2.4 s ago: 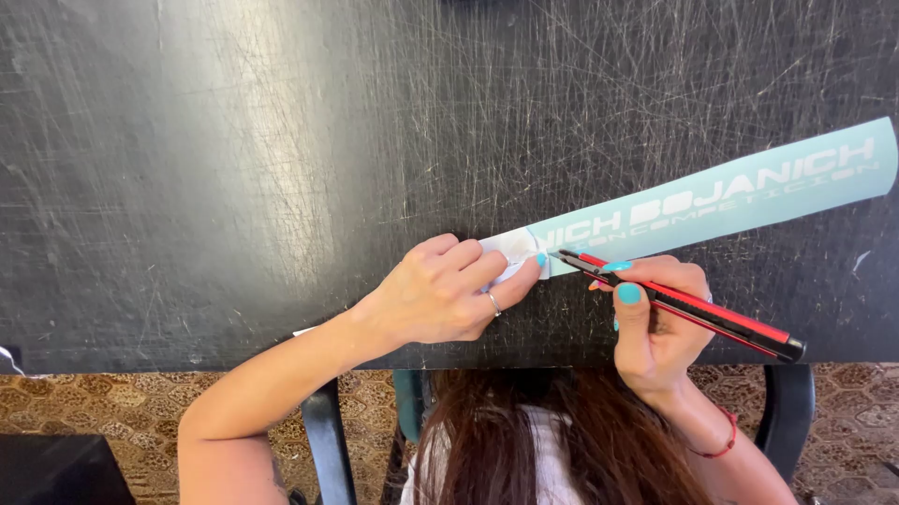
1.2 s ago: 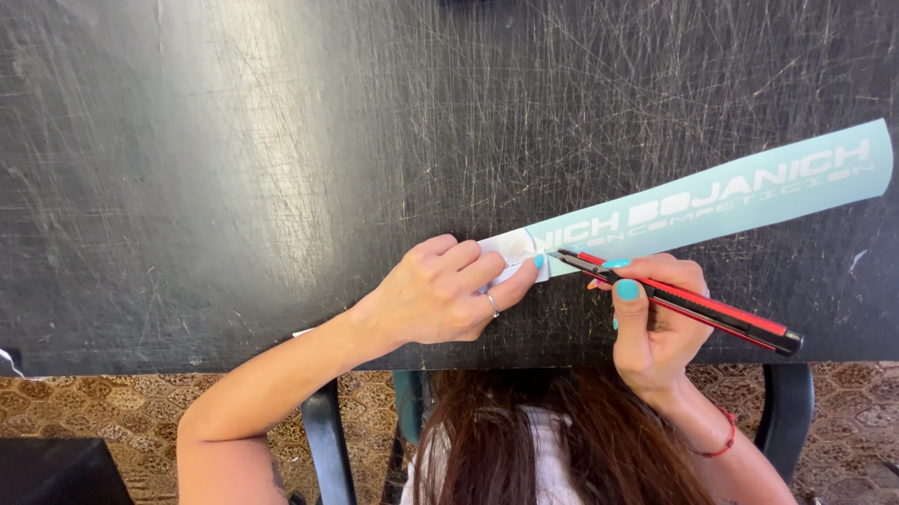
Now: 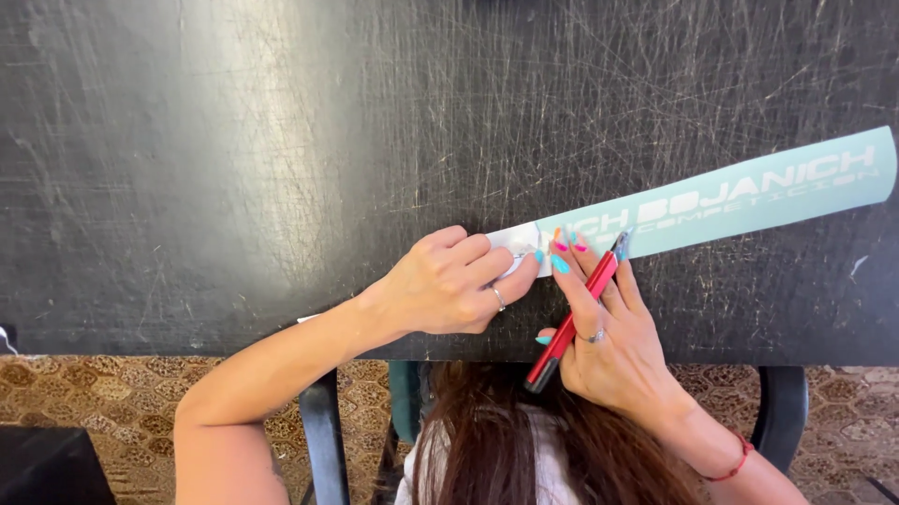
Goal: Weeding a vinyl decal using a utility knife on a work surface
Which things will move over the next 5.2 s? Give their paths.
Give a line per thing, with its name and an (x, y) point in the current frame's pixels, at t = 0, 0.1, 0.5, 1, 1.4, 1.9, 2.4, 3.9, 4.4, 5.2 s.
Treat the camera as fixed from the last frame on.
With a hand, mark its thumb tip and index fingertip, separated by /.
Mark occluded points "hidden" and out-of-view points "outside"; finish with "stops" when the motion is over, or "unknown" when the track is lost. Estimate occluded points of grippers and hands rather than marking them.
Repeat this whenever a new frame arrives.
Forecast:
red and black utility knife: (579, 311) (577, 311) (570, 314) (565, 314) (565, 312) (565, 315) (699, 364) (658, 313) (661, 314) (653, 309)
crumpled white excess vinyl: (511, 248) (510, 247) (488, 258) (488, 257) (485, 258) (485, 263) (496, 256) (502, 248) stops
left hand: (499, 273)/(530, 261) (503, 276)/(528, 266) (491, 290)/(510, 280) (481, 288)/(508, 278) (482, 292)/(497, 281) (467, 287)/(501, 280) (473, 281)/(524, 271) (476, 278)/(525, 261) stops
right hand: (534, 325)/(556, 258) (532, 327)/(556, 258) (527, 325)/(547, 268) (531, 322)/(557, 321) (530, 322)/(555, 317) (531, 322)/(552, 317) (697, 366)/(669, 284) (629, 300)/(606, 286) (632, 302)/(606, 289) (623, 295)/(599, 285)

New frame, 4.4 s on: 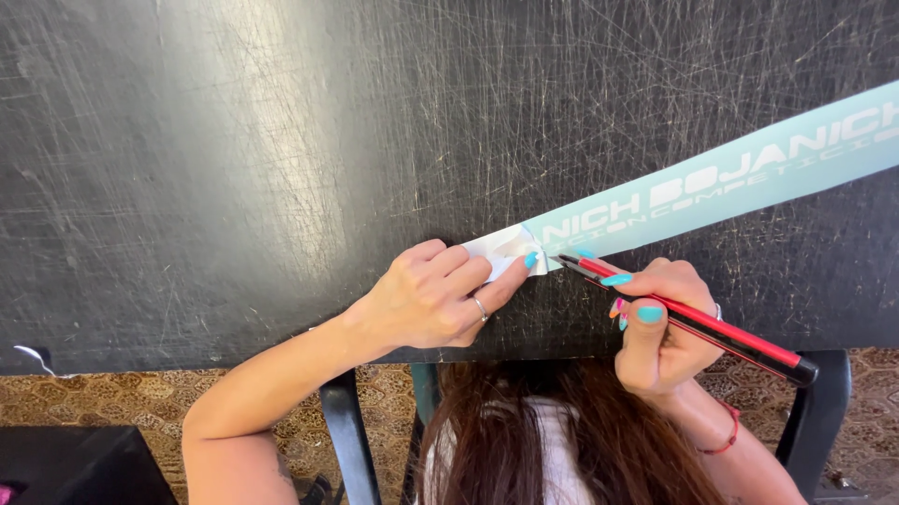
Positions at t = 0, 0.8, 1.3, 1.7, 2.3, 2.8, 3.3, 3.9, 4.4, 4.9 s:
red and black utility knife: (681, 314) (672, 309) (671, 313) (670, 311) (662, 328) (582, 305) (577, 305) (574, 306) (582, 303) (685, 296)
light blue lettered decal strip: (692, 191) (693, 191) (691, 190) (691, 190) (691, 187) (676, 203) (679, 209) (679, 205) (680, 197) (688, 185)
crumpled white excess vinyl: (506, 250) (504, 249) (502, 250) (502, 249) (499, 250) (479, 263) (470, 275) (463, 274) (470, 269) (482, 259)
left hand: (479, 285)/(530, 264) (483, 284)/(527, 260) (484, 284)/(521, 264) (482, 287)/(521, 264) (486, 287)/(519, 265) (477, 297)/(503, 278) (476, 302)/(496, 288) (460, 305)/(486, 286) (468, 298)/(488, 280) (468, 292)/(499, 269)
right hand: (649, 303)/(620, 287) (638, 297)/(613, 283) (640, 301)/(614, 288) (636, 299)/(611, 283) (617, 319)/(612, 289) (536, 318)/(552, 309) (547, 316)/(554, 318) (570, 319)/(559, 323) (559, 316)/(560, 317) (697, 298)/(631, 266)

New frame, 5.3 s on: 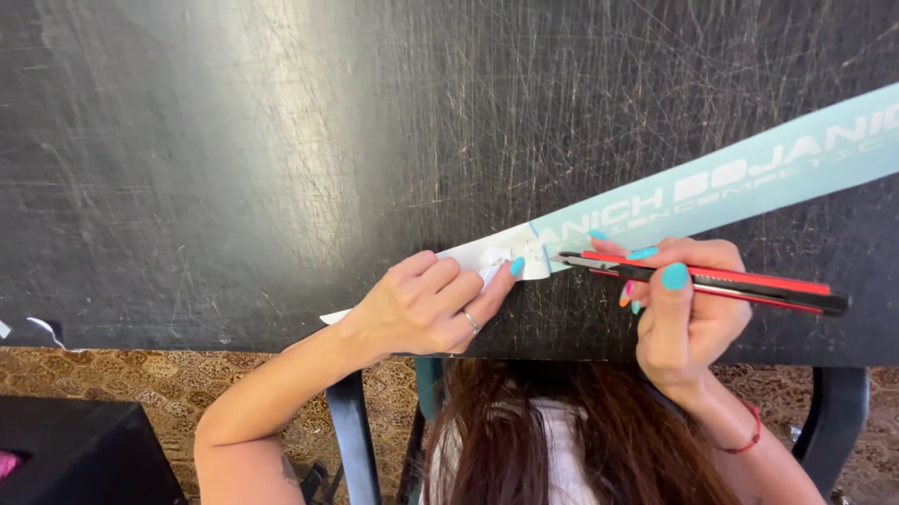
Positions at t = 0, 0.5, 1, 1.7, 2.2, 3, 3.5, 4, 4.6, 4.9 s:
red and black utility knife: (700, 281) (690, 278) (688, 277) (688, 278) (689, 278) (690, 282) (688, 283) (699, 376) (629, 323) (631, 327)
light blue lettered decal strip: (716, 187) (709, 184) (711, 183) (711, 184) (712, 185) (711, 186) (711, 186) (717, 194) (706, 208) (705, 210)
crumpled white excess vinyl: (499, 255) (495, 253) (497, 251) (495, 251) (496, 251) (496, 251) (496, 251) (495, 255) (483, 268) (483, 268)
left hand: (481, 292)/(512, 266) (482, 285)/(512, 264) (477, 290)/(512, 263) (484, 289)/(510, 264) (486, 287)/(510, 264) (482, 288)/(508, 262) (485, 287)/(509, 263) (481, 297)/(508, 270) (473, 305)/(497, 279) (474, 305)/(497, 278)
right hand: (678, 269)/(653, 264) (662, 266)/(646, 259) (662, 266)/(638, 260) (660, 267)/(644, 259) (661, 268)/(645, 259) (660, 268)/(643, 265) (657, 270)/(638, 264) (664, 346)/(658, 317) (536, 321)/(544, 262) (525, 330)/(544, 261)

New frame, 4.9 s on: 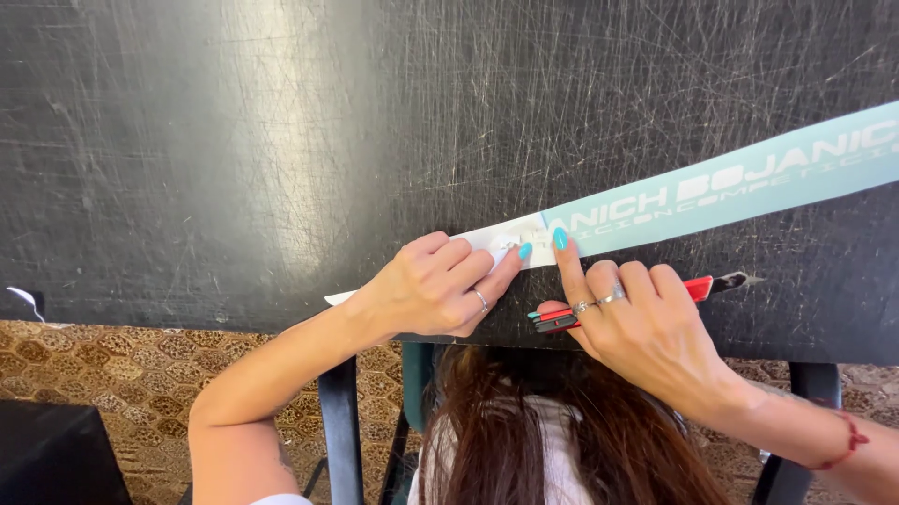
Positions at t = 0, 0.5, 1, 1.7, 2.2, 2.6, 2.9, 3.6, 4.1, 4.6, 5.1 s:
red and black utility knife: (646, 300) (638, 294) (648, 289) (642, 292) (662, 296) (664, 294) (662, 295) (639, 301) (637, 302) (634, 301) (649, 302)
crumpled white excess vinyl: (506, 241) (498, 243) (505, 239) (500, 240) (498, 241) (499, 240) (499, 240) (499, 239) (491, 248) (485, 250) (484, 247)
left hand: (495, 278)/(519, 252) (494, 279)/(508, 253) (499, 279)/(521, 251) (498, 283)/(511, 251) (497, 280)/(509, 251) (497, 280)/(509, 251) (498, 280)/(510, 250) (497, 280)/(509, 251) (478, 273)/(505, 262) (446, 267)/(497, 256) (460, 269)/(499, 252)
right hand: (541, 305)/(564, 237) (544, 314)/(564, 236) (559, 296)/(568, 235) (553, 296)/(561, 235) (564, 295)/(571, 237) (601, 281)/(558, 247) (582, 276)/(560, 243) (538, 310)/(558, 233) (534, 310)/(558, 233) (535, 302)/(560, 233) (549, 316)/(554, 250)

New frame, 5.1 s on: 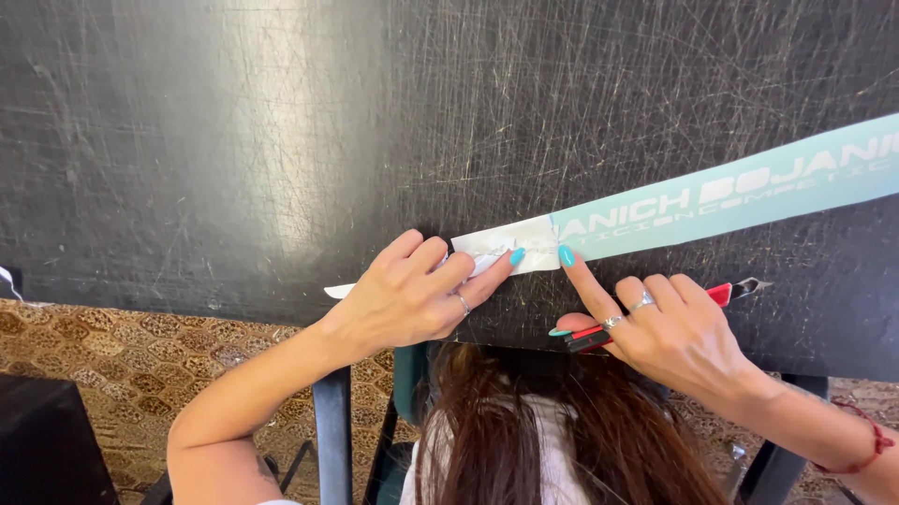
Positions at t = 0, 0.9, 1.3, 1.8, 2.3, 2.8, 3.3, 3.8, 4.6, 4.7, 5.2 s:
red and black utility knife: (664, 314) (675, 316) (676, 326) (663, 314) (665, 319) (653, 306) (651, 306) (649, 308) (696, 260) stops
light blue lettered decal strip: (740, 195) (748, 195) (749, 194) (751, 193) (755, 193) (752, 195) (752, 195) (752, 195) (742, 171) stops
left hand: (473, 271)/(514, 256) (471, 274)/(515, 256) (473, 273)/(517, 257) (473, 272)/(518, 255) (474, 274)/(518, 256) (473, 274)/(516, 256) (473, 273)/(509, 257) (477, 273)/(508, 256) (459, 282)/(513, 256) (458, 281)/(514, 257) (453, 276)/(509, 260)
right hand: (559, 322)/(570, 256) (568, 317)/(583, 253) (582, 305)/(584, 267) (580, 293)/(578, 255) (581, 295)/(586, 253) (544, 308)/(569, 233) (546, 303)/(572, 234) (546, 302)/(571, 234) (632, 242)/(572, 231) stops

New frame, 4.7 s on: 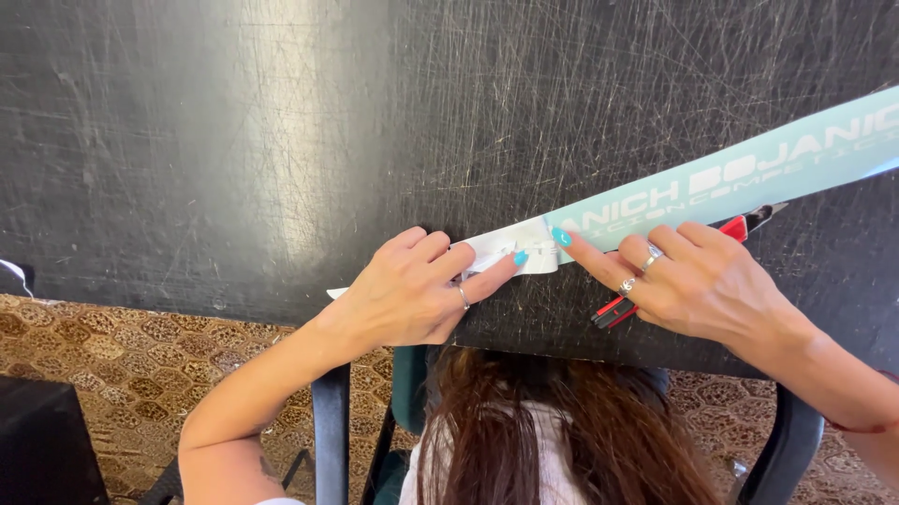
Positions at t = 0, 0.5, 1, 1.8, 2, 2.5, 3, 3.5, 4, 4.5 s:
red and black utility knife: (685, 265) (683, 264) (683, 262) (640, 278) (640, 277) (639, 275) (655, 285) (679, 260) (684, 255) (674, 253)
light blue lettered decal strip: (730, 181) (732, 182) (731, 182) (714, 193) (711, 193) (706, 193) (716, 197) (727, 190) stops
crumpled white excess vinyl: (506, 248) (499, 252) (496, 257) (481, 258) (473, 260) (458, 259) (480, 264) (491, 246) (504, 236) (508, 232)
left hand: (458, 284)/(513, 260) (454, 278)/(508, 264) (461, 284)/(498, 270) (456, 292)/(488, 270) (439, 292)/(472, 272) (423, 287)/(449, 272) (456, 291)/(481, 285) (523, 266)/(486, 274) (508, 245)/(489, 254) (509, 242)/(489, 249)
right hand: (630, 249)/(567, 238) (624, 251)/(567, 234) (623, 249)/(568, 233) (549, 279)/(544, 231) (548, 279)/(544, 231) (548, 279)/(542, 230) (567, 268)/(580, 267) (631, 249)/(636, 232) (614, 241)/(647, 237) (610, 238)/(637, 236)

